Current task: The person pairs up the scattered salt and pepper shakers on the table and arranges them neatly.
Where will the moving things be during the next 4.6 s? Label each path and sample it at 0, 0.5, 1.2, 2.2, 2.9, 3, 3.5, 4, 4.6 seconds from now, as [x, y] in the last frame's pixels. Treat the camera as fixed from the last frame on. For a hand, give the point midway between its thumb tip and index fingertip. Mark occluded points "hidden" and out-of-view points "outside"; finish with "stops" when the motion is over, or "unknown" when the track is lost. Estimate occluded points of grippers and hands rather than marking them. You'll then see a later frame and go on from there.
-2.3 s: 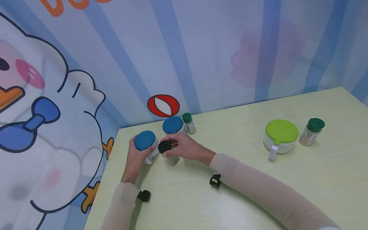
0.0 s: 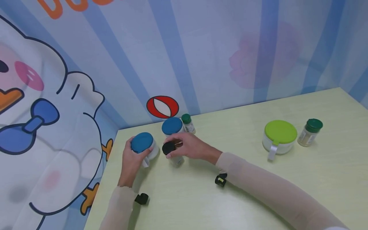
white seasoning pot with blue lid: [144, 146] [146, 147] [149, 147] [157, 148] [163, 146] [165, 146] [171, 144] [180, 143] [189, 142]
shaker with black cap: [173, 154] [179, 152] [189, 147] [198, 145] [209, 140] [211, 140] [222, 137] [231, 137] [239, 139]
right hand: [166, 148] [172, 145] [181, 141] [190, 137] [200, 133] [202, 132] [213, 129] [222, 128] [230, 130]

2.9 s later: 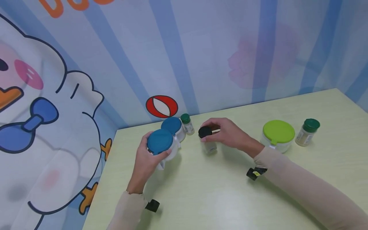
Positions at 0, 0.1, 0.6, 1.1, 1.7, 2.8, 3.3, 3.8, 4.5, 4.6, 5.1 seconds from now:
white seasoning pot with blue lid: [162, 146] [164, 146] [171, 144] [179, 143] [188, 142] [202, 142] [210, 142] [219, 143] [226, 142] stops
shaker with black cap: [208, 140] [210, 140] [221, 137] [229, 136] [236, 138] [244, 139] [246, 139] stops
left hand: [163, 138] [164, 138] [170, 136] [179, 135] [188, 134] [200, 134] [208, 134] [216, 135] [223, 134] stops
right hand: [199, 132] [201, 132] [212, 129] [221, 128] [229, 130] [237, 130] [239, 130] [240, 130] stops

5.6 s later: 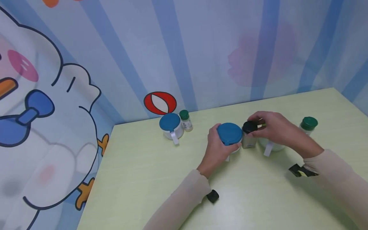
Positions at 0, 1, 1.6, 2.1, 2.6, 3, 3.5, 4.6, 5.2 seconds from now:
left hand: [226, 131] [216, 130] [192, 123] [176, 117] [170, 116] [170, 117] [171, 118] [171, 121] [172, 121]
right hand: [243, 127] [226, 116] [203, 110] [192, 108] [186, 110] [183, 109] [181, 111] [184, 124] [184, 123]

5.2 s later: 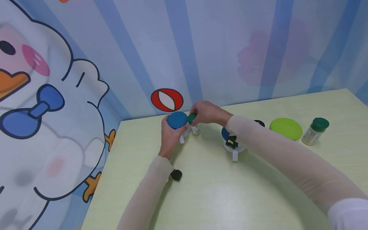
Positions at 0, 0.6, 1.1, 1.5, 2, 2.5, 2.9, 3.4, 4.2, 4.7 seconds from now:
white seasoning pot with blue lid: [178, 124] [178, 124] [176, 124] [176, 125] [175, 126] [174, 127] [175, 129] [176, 134] [179, 143] [180, 145]
small shaker with green cap: [194, 123] [194, 124] [195, 123] [195, 122] [196, 122] [196, 123] [197, 125] [199, 131] [199, 141] [200, 143]
left hand: [178, 119] [177, 119] [175, 118] [175, 119] [175, 120] [174, 121] [174, 122] [175, 127] [178, 135] [180, 137]
right hand: [190, 121] [191, 120] [190, 120] [191, 119] [191, 118] [192, 118] [193, 120] [195, 127] [195, 136] [195, 138]

